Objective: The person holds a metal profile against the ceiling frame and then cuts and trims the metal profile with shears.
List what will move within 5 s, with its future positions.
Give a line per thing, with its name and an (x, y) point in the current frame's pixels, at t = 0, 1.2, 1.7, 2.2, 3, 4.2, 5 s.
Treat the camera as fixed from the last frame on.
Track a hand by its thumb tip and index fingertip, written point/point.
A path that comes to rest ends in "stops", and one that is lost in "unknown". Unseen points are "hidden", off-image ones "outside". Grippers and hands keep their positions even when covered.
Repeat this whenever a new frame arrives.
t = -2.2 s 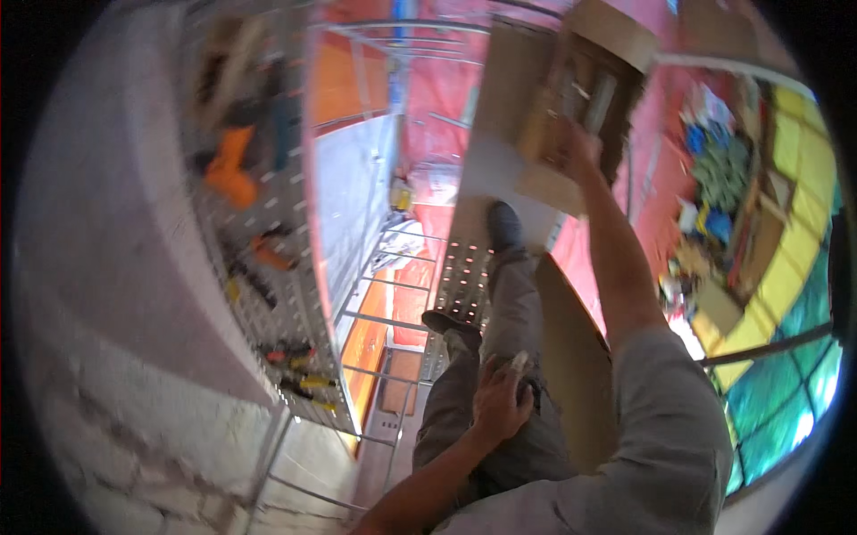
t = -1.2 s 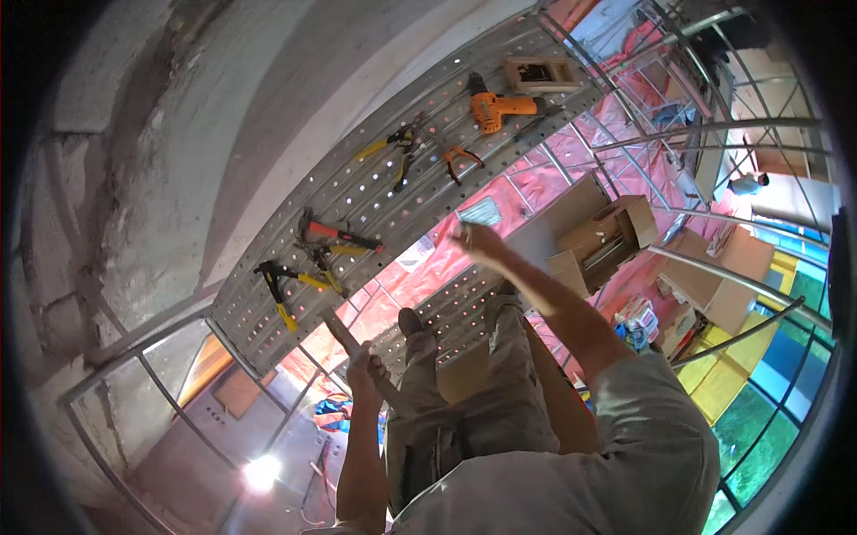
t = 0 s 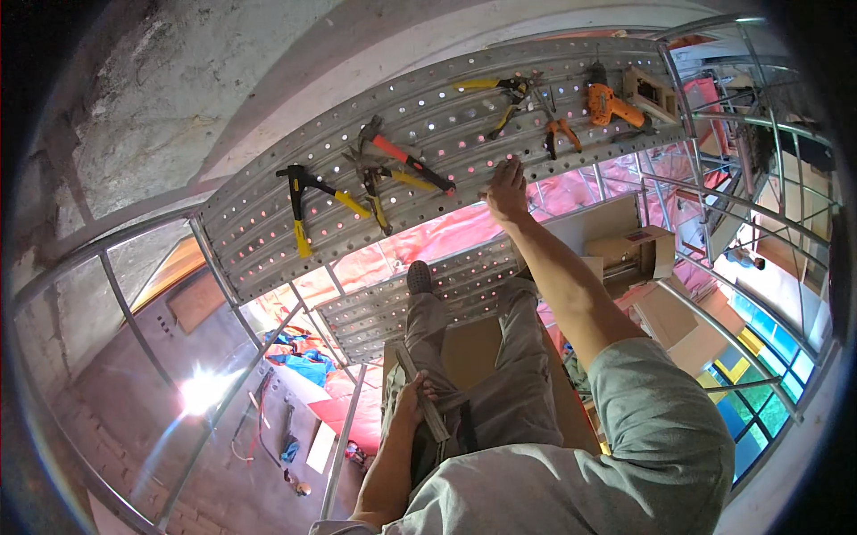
short metal profile: (420, 393) (393, 365) (338, 360) (280, 356) (263, 469) (366, 446) hidden
yellow and black metal shears: (378, 181) (378, 181) (394, 174) (462, 293) (509, 364) (436, 468) (638, 424)
left hand: (419, 373)/(425, 374) (395, 352)/(401, 357) (344, 357)/(354, 347) (278, 359)/(301, 345) (263, 480)/(293, 452) (328, 452)/(338, 428) unknown
right hand: (483, 191)/(505, 161) (383, 205)/(402, 171) (407, 192)/(413, 173) (458, 308)/(466, 307) (513, 401)/(516, 376) (461, 489)/(459, 457) (617, 437)/(607, 414)

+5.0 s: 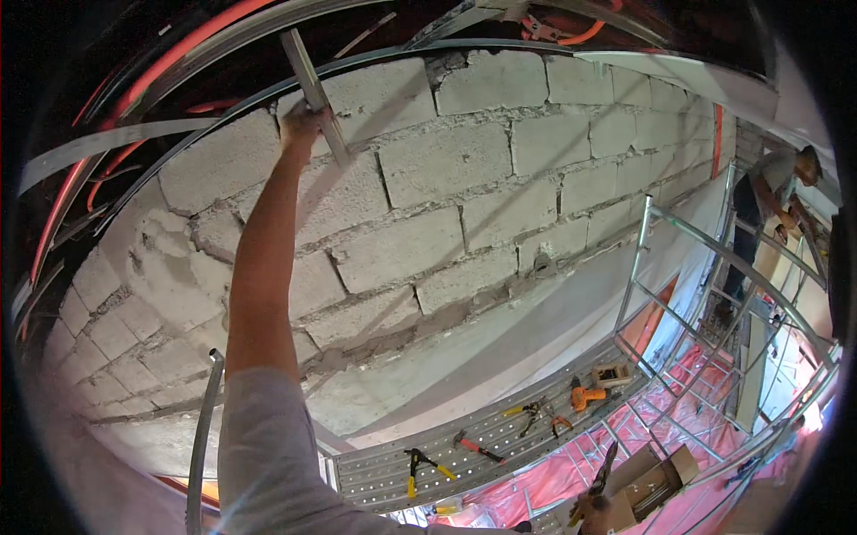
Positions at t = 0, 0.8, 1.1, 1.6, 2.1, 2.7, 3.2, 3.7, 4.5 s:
short metal profile: (315, 95) (316, 69) (318, 73) (322, 71) (323, 71) (327, 76) (347, 123) (363, 236) (328, 77)
yellow and black metal shears: (596, 487) hidden hidden hidden hidden hidden (609, 484) (502, 411) (613, 503)
left hand: (328, 107)/(320, 102) (328, 77)/(290, 68) (327, 86)/(293, 75) (330, 81)/(303, 71) (329, 78)/(305, 69) (333, 72)/(322, 61) (348, 131)/(350, 121) (365, 256)/(368, 240) (335, 77)/(329, 67)
right hand: (588, 498)/(584, 499) (616, 511)/(614, 520) (609, 511)/(608, 519) (605, 516)/(604, 523) (606, 516)/(602, 521) (606, 517)/(601, 522) (589, 500)/(593, 501) (488, 440)/(508, 412) (596, 515)/(594, 512)

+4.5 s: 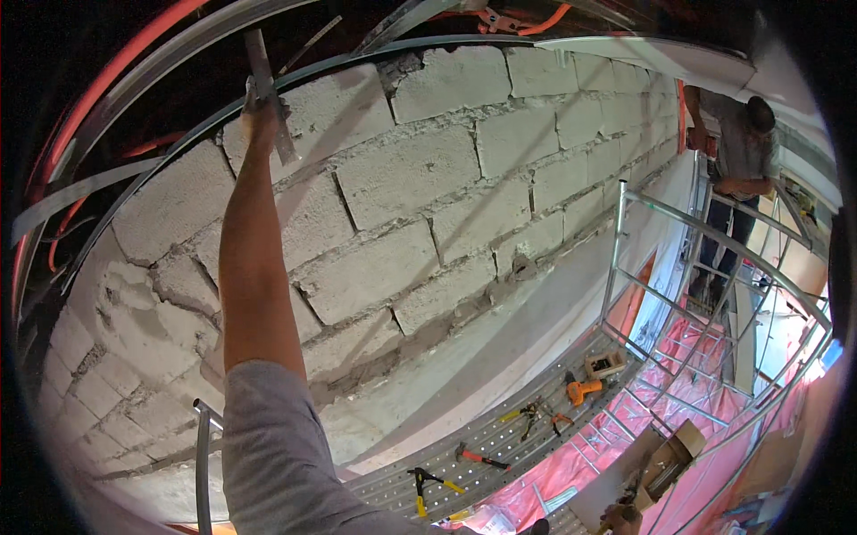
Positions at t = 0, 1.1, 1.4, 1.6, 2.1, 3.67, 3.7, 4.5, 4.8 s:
short metal profile: (269, 95) (274, 95) (275, 96) (275, 99) (275, 101) (350, 386) (354, 387) (384, 408) (388, 415)
yellow and black metal shears: (629, 498) (624, 483) (625, 482) (625, 484) (626, 485) (439, 450) (440, 452) (437, 462) (441, 471)
left hand: (276, 93)/(270, 84) (277, 94)/(266, 80) (281, 97)/(268, 83) (278, 98)/(266, 84) (272, 94)/(267, 87) (350, 410)/(336, 388) (352, 412)/(337, 390) (372, 430)/(356, 412) (372, 438)/(365, 435)
right hand: (614, 511)/(612, 508) (617, 496)/(611, 499) (615, 501)/(610, 500) (611, 502)/(610, 501) (613, 499)/(608, 505) (442, 487)/(464, 443) (441, 487)/(462, 444) (442, 493)/(465, 453) (444, 500)/(468, 461)

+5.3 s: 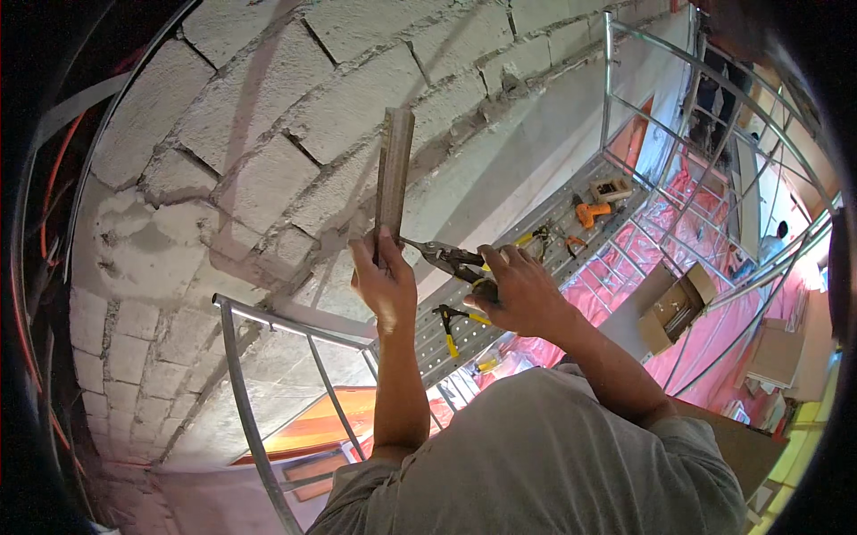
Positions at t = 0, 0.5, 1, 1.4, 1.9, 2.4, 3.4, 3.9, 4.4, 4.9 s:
short metal profile: (391, 201) (400, 208) (407, 225) (399, 234) (425, 247) (424, 255) (428, 269) (429, 274) (430, 274) (456, 261)
yellow and black metal shears: (455, 261) (458, 273) (459, 283) (454, 291) (467, 300) (474, 305) (471, 308) (472, 313) (465, 316) (484, 298)
left hand: (385, 231)/(382, 240) (391, 243)/(371, 225) (403, 252)/(386, 244) (398, 271)/(396, 274) (417, 284)/(408, 265) (424, 289)/(424, 296) (431, 281)/(439, 287) (436, 282)/(443, 288) (437, 287)/(444, 287) (458, 266)/(466, 272)
right hand: (472, 298)/(488, 249) (479, 307)/(488, 275) (481, 313)/(484, 287) (483, 319)/(481, 288) (489, 316)/(490, 297) (491, 322)/(495, 304) (480, 338)/(487, 303) (490, 346)/(488, 314) (492, 339)/(484, 313) (500, 336)/(496, 305)

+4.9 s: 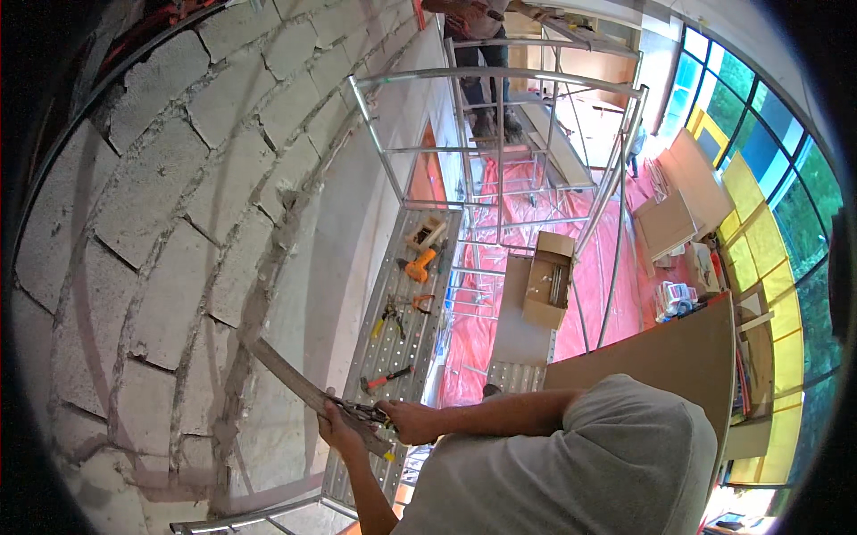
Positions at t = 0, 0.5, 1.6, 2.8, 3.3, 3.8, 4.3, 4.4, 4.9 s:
short metal profile: (321, 400) (320, 396) (299, 420) (312, 398) (305, 397) (243, 427) hidden hidden (295, 404)
yellow and black metal shears: (366, 413) (365, 411) (364, 418) (377, 416) (370, 410) (404, 403) (423, 398) (431, 403) (423, 376)
left hand: (325, 404)/(336, 403) (329, 399)/(330, 390) (318, 430)/(314, 429) (324, 408)/(333, 408) (319, 410)/(328, 412) (257, 437)/(269, 434) unknown
right hand: (401, 433)/(380, 412) (397, 431)/(378, 407) (386, 433)/(367, 403) (397, 439)/(382, 406) (400, 433)/(382, 401) (423, 433)/(406, 407) (433, 421)/(426, 401) (432, 433)/(420, 400) (429, 416)/(428, 388)

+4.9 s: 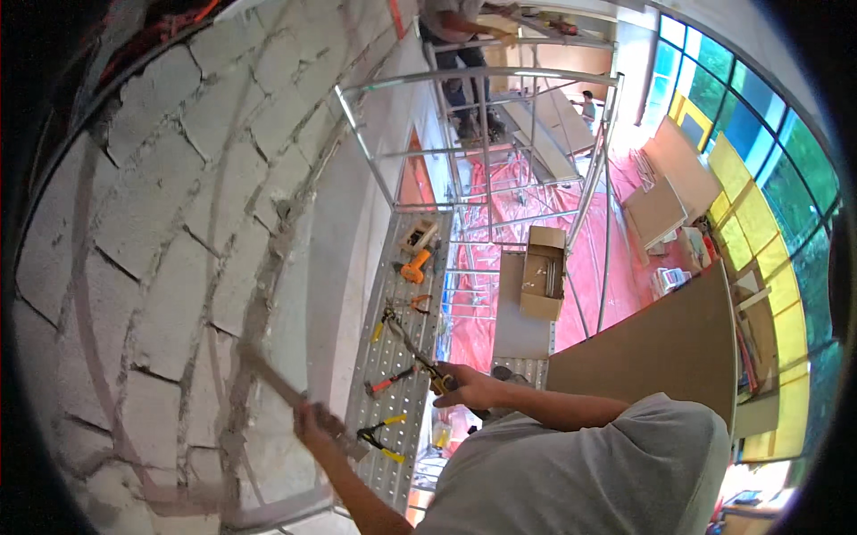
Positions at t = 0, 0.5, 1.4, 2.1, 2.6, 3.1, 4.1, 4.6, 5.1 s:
short metal profile: (301, 403) (366, 266) (369, 268) (374, 246) (376, 260) (391, 266) (291, 302) (297, 305) (303, 314)
yellow and black metal shears: (427, 365) (456, 290) (427, 305) (432, 299) (436, 293) (445, 295) (417, 326) (407, 323) (403, 319)
left hand: (304, 403)/(310, 398) (382, 286)/(380, 278) (380, 274)/(385, 287) (397, 269)/(392, 275) (395, 279)/(410, 287) (399, 287)/(410, 297) (287, 287)/(301, 281) (288, 291)/(296, 275) (295, 300)/(303, 287)
right hand: (437, 404)/(433, 377) (470, 322)/(454, 298) (441, 334)/(427, 294) (443, 320)/(438, 287) (442, 315)/(441, 277) (461, 323)/(456, 287) (426, 359)/(413, 316) (418, 356)/(400, 309) (416, 344)/(404, 314)

